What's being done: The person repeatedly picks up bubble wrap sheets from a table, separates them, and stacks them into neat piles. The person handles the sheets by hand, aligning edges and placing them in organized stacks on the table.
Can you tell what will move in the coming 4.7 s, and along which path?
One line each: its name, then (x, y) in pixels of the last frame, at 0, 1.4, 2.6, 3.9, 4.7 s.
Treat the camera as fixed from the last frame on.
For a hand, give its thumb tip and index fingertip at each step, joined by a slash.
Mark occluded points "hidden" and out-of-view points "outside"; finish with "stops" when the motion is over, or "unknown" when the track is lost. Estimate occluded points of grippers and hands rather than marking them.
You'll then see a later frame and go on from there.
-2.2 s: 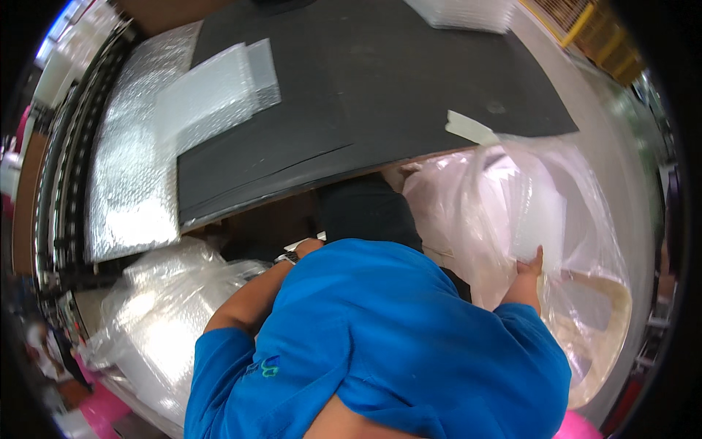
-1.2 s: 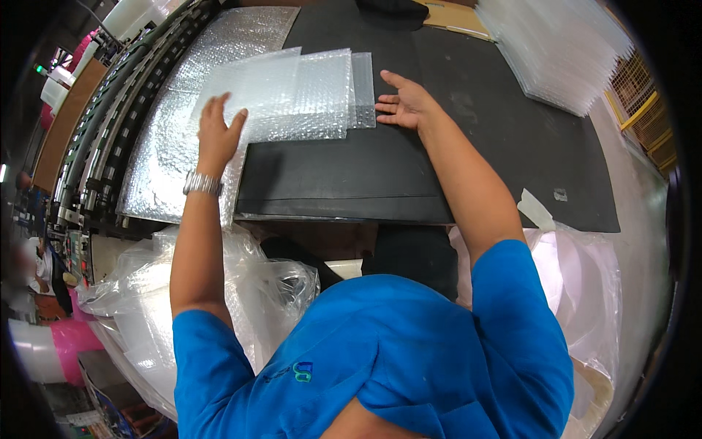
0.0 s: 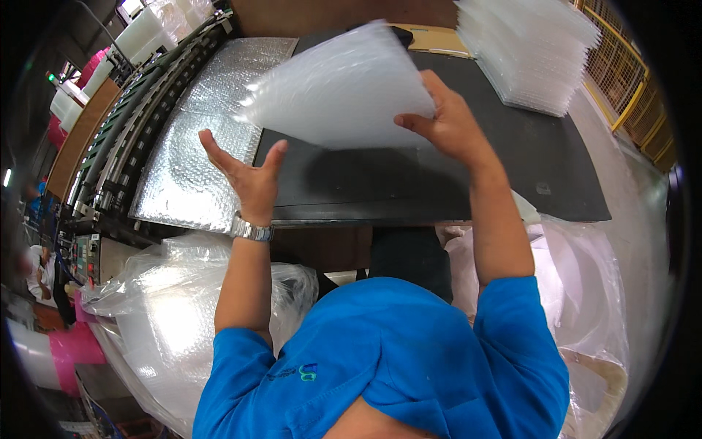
bunch of bubble wrap sheets: (338, 93) (343, 116) (342, 116) (344, 116) (365, 113)
left hand: (287, 144)/(214, 129) (320, 175)/(311, 162) (318, 175)/(309, 162) (317, 175)/(309, 164) (325, 181)/(311, 160)
right hand: (402, 121)/(401, 83) (434, 43)/(427, 33) (417, 56)/(416, 51) (437, 29)/(433, 24) (413, 49)/(391, 55)

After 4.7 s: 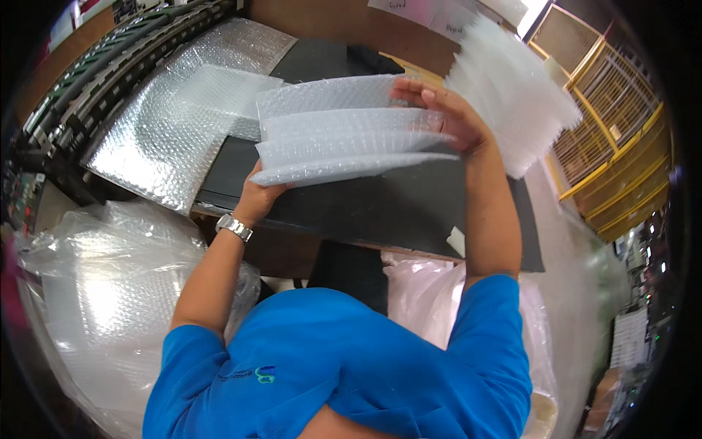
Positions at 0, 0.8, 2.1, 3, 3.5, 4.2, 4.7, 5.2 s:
bunch of bubble wrap sheets: (351, 132) (348, 139) (28, 303) (147, 287) (160, 299) (155, 292) stops
single bubble wrap sheet: hidden (341, 93) (441, 109) (396, 153) (478, 193) hidden hidden hidden
large clear plastic bag: (121, 307) (121, 307) (121, 307) (121, 307) (121, 307) (136, 306) (131, 318) (126, 314)
left hand: (292, 184)/(283, 159) (291, 185)/(284, 160) (13, 255)/(10, 271) (110, 293)/(93, 280) (72, 292)/(71, 287) (55, 366)/(47, 369) (97, 426)/(100, 434) unknown
right hand: (425, 92)/(400, 89) (381, 94)/(370, 84) (477, 149)/(466, 144) (438, 184)/(429, 184) (510, 245)/(503, 238) (506, 319)/(515, 339) (349, 126)/(357, 115) (346, 134)/(351, 123)

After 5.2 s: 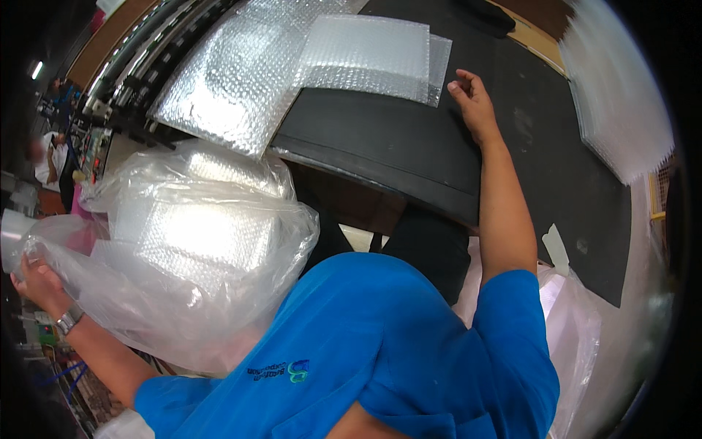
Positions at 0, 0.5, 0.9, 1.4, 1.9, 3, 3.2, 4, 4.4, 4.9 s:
large clear plastic bag: (186, 255) (190, 250) (191, 237) (177, 237) stops
bunch of bubble wrap sheets: (367, 58) (367, 58) (366, 57) (367, 57) (381, 54) (412, 77) (413, 85) (427, 78) (459, 48) (453, 93)
left hand: (21, 257)/(20, 255) (184, 236)/(164, 225) (140, 182)/(137, 181) (334, 70)/(312, 50) (322, 67)/(273, 54) (314, 73)/(336, 69) (293, 53)/(304, 54) (304, 54)/(340, 44) (371, 86)/outside (411, 139)/(395, 106)
right hand: (449, 85)/(456, 73) (462, 77)/(464, 77) (427, 58)/(435, 65) (428, 63)/(434, 72) (436, 69)/(446, 48) (475, 116)/(483, 92) (481, 122)/(488, 98) (485, 130)/(511, 96) (546, 111)/(547, 57) (522, 93)/(531, 20)

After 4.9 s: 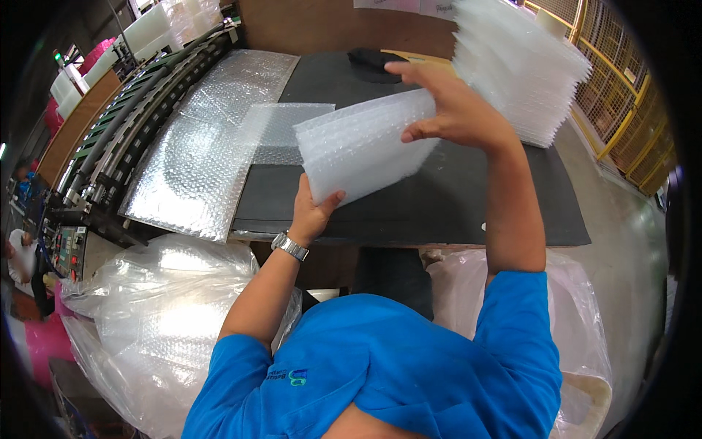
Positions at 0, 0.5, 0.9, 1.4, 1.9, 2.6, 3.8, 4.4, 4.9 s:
bunch of bubble wrap sheets: (367, 145) (363, 133) (352, 123) (293, 119) (320, 128) (548, 320) hidden hidden hidden
bunch of bubble wrap sheets: (274, 132) (274, 132) (274, 132) (274, 132) (274, 132) (274, 132) (305, 131) (314, 125) (310, 131)
single bubble wrap sheet: hidden hidden hidden hidden hidden hidden hidden (198, 115) (251, 133)
left hand: (342, 193)/(323, 172) (332, 183)/(313, 166) (330, 173)/(310, 157) (270, 149)/(288, 143) (299, 161)/(314, 155) (316, 178)/(302, 158) (288, 177)/(276, 166) (228, 153)/(206, 131) (233, 164)/(232, 160)
right hand: (406, 123)/(399, 64) (480, 67)/(475, 74) (462, 85)/(459, 94) (437, 152)/(431, 154) (410, 174)/(396, 165) (536, 350)/(531, 349) (349, 132)/(347, 137) (360, 136)/(360, 125) (352, 139)/(351, 128)

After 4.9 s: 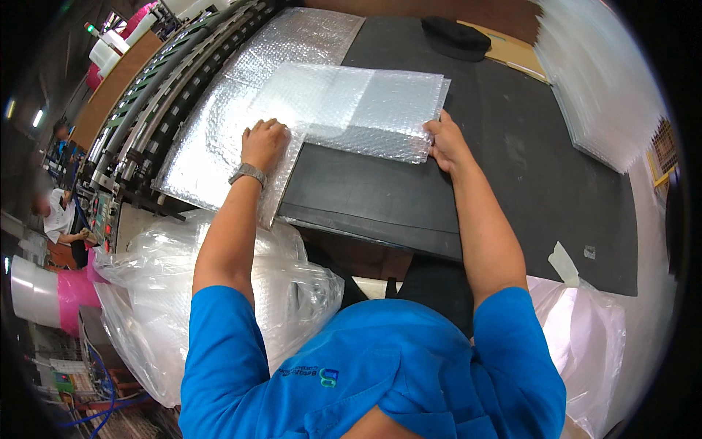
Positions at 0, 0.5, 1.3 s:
single bubble wrap sheet: (307, 101) (388, 105) (372, 107)
left hand: (285, 134)/(284, 130) (313, 128)/(299, 109) (250, 128)/(247, 127)
right hand: (425, 123)/(425, 108) (423, 116)/(430, 108) (424, 117)/(441, 105)

